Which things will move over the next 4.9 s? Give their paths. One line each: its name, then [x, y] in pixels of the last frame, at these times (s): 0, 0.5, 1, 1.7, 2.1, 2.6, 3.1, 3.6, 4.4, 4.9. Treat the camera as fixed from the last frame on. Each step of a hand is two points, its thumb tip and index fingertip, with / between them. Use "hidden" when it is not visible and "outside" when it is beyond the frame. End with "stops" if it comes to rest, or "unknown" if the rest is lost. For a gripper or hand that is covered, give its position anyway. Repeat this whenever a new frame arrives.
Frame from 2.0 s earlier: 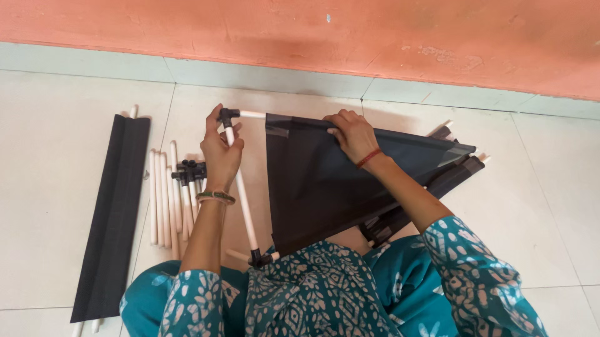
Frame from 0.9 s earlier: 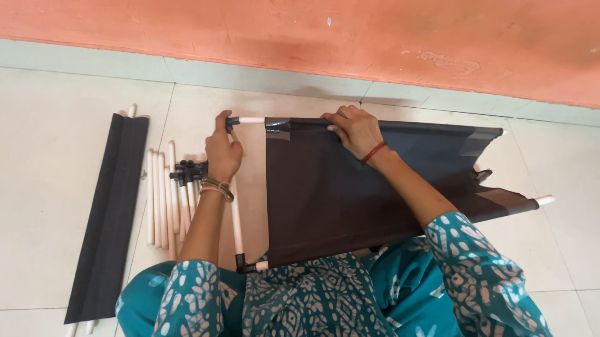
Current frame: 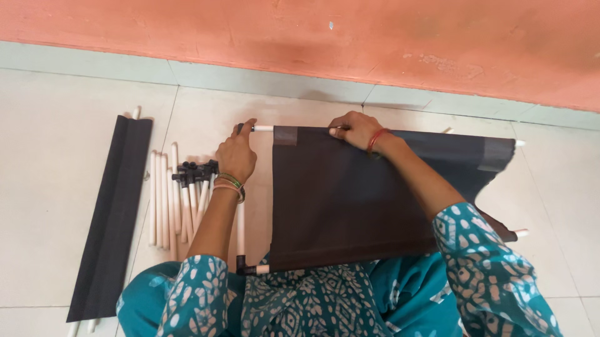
black fabric shelf with white rod frame: [367, 195] [370, 195] [368, 199] [380, 204] [388, 207] [377, 208] [373, 210] [376, 213] stops
left hand: [243, 150]/[252, 119] [241, 148]/[250, 116] [247, 150]/[249, 118] [246, 151]/[253, 125] [244, 153]/[254, 128] [250, 155]/[247, 123] [251, 154]/[247, 128] [251, 155]/[248, 135] [250, 154]/[245, 132] [250, 156]/[246, 130]
right hand: [335, 132]/[333, 132] [318, 135]/[325, 132] [274, 142]/[282, 131] [274, 135]/[271, 130] [274, 133]/[274, 135] [267, 144]/[279, 141] [278, 141]/[278, 133] [275, 139]/[279, 139] [269, 142]/[275, 135] [270, 136]/[269, 140]

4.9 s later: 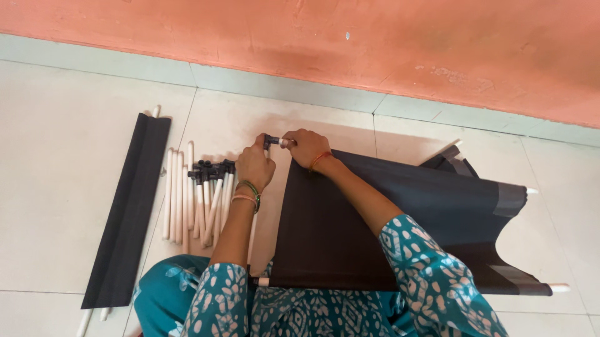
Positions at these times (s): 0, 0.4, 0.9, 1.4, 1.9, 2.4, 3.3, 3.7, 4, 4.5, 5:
black fabric shelf with white rod frame: [386, 222] [379, 220] [365, 217] [330, 201] [306, 194] [291, 170] stops
folded black fabric panels with rods: [448, 163] [448, 163] [448, 163] [448, 163] [448, 163] [448, 163] [448, 163] [440, 208] [451, 209] [474, 233] [491, 237]
white rod with black corner connector: hidden hidden hidden hidden hidden hidden hidden hidden [254, 228] [257, 227] [273, 232]
left hand: [264, 160]/[262, 135] [266, 159]/[264, 132] [259, 158]/[256, 133] [231, 139]/[226, 118] [219, 130]/[200, 111] [195, 146]/[183, 126] [252, 230]/[249, 230] [250, 237]/[248, 235] [262, 248]/[260, 240] [261, 240]/[263, 237] [288, 256]/[283, 254]
right hand: [285, 142]/[284, 145] [303, 155]/[312, 126] [501, 230]/[533, 221] [437, 235]/[436, 216] [361, 246]/[351, 232] [343, 220]/[337, 207] [369, 241]/[363, 238] [415, 243]/[421, 241] [425, 241]/[435, 242] [458, 261]/[464, 263] [398, 225]/[392, 221]

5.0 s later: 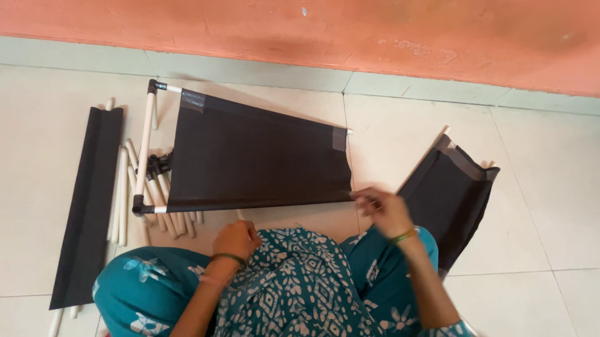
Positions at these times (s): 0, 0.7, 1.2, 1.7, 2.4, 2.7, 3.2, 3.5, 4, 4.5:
black fabric shelf with white rod frame: [258, 154] [258, 154] [255, 152] [252, 150] [249, 147] [245, 148] stops
white rod with black corner connector: [241, 217] [346, 206] [370, 195] [392, 190] [379, 178] [375, 189] [376, 191] stops
left hand: [257, 239]/[253, 238] [312, 234]/[311, 233] [272, 196]/[267, 193] [265, 191]/[269, 183] [258, 188]/[261, 178] [255, 186]/[257, 175] [257, 186]/[256, 173] [257, 187]/[258, 176] stops
right hand: [361, 200]/[356, 197] [352, 187]/[346, 177] [378, 183]/[388, 168] [396, 191]/[404, 174] [380, 178]/[378, 162] [380, 180]/[385, 169] [380, 180]/[388, 174] [380, 180]/[388, 174] [381, 178]/[390, 170] [383, 181]/[387, 168]

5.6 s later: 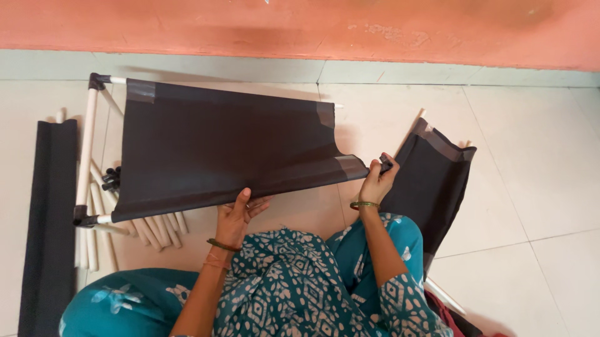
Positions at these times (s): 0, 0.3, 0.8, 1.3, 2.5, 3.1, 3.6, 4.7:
black fabric shelf with white rod frame: [230, 148] [232, 143] [225, 143] [225, 143] [225, 143] [225, 143] [225, 143] [219, 142]
white rod with black corner connector: [377, 175] [376, 175] [365, 183] stops
white rod with black corner connector: hidden hidden hidden hidden [196, 208] [266, 229] [286, 234] [361, 126]
left hand: [248, 190]/[255, 184] [248, 197]/[253, 191] [204, 221]/[192, 215] [185, 229]/[180, 219] [210, 229]/[191, 202] [253, 267]/[269, 246] [264, 270]/[271, 258] [321, 161]/[322, 157]
right hand: [377, 162]/[383, 155] [380, 158]/[387, 154] [386, 175]/[394, 175] [306, 199]/[312, 205] [294, 208]/[299, 208] [294, 205]/[290, 201] [299, 208]/[299, 208] [380, 124]/[385, 116]

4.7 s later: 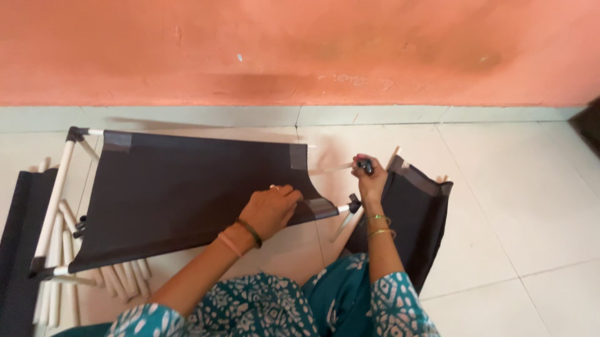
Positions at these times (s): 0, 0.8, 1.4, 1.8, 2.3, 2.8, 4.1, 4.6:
black fabric shelf with white rod frame: [197, 194] [192, 206] [196, 211] [200, 205] [203, 204] [203, 204] [200, 209] [199, 207]
white rod with black corner connector: [344, 221] [344, 221] [342, 242] [353, 240] stops
left hand: [294, 206]/[296, 201] [304, 160]/[305, 156] [308, 160]/[313, 154] [328, 158]/[322, 152] [332, 159]/[332, 155] [332, 158]/[333, 155] [344, 153]/[331, 154] [343, 152]/[332, 154]
right hand: [354, 165]/[358, 156] [342, 177]/[344, 164] [345, 170]/[345, 160] [340, 166]/[342, 158] [341, 163]/[344, 159] [339, 164]/[343, 158] [337, 168]/[340, 152] [336, 168]/[339, 152]

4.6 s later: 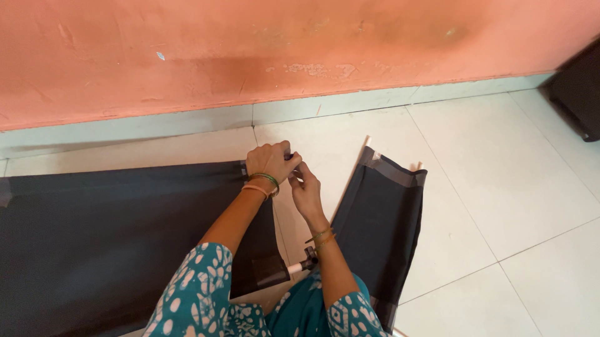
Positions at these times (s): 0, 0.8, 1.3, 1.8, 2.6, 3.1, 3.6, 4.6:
black fabric shelf with white rod frame: [129, 241] [126, 237] [121, 228] [111, 237] [99, 221] [91, 223] [103, 215] [103, 215]
white rod with black corner connector: [308, 262] [304, 259] [300, 246] [298, 247] [273, 253] [276, 256] [279, 249] [279, 249]
white rod with black corner connector: [293, 171] [286, 154] [275, 148] [270, 147] [245, 152] [251, 154] [252, 149] [252, 149]
left hand: [298, 155]/[286, 157] [276, 149]/[289, 141] [265, 142]/[272, 129] [215, 207]/[207, 188] [19, 327]/[26, 291] [46, 325]/[20, 296] [69, 318]/[60, 305] outside
right hand: [291, 174]/[294, 154] [305, 188]/[300, 184] [290, 212]/[288, 206] [292, 207]/[288, 206] [285, 205]/[279, 206] [294, 206]/[287, 199] [295, 216]/[298, 209] [293, 217]/[296, 211]

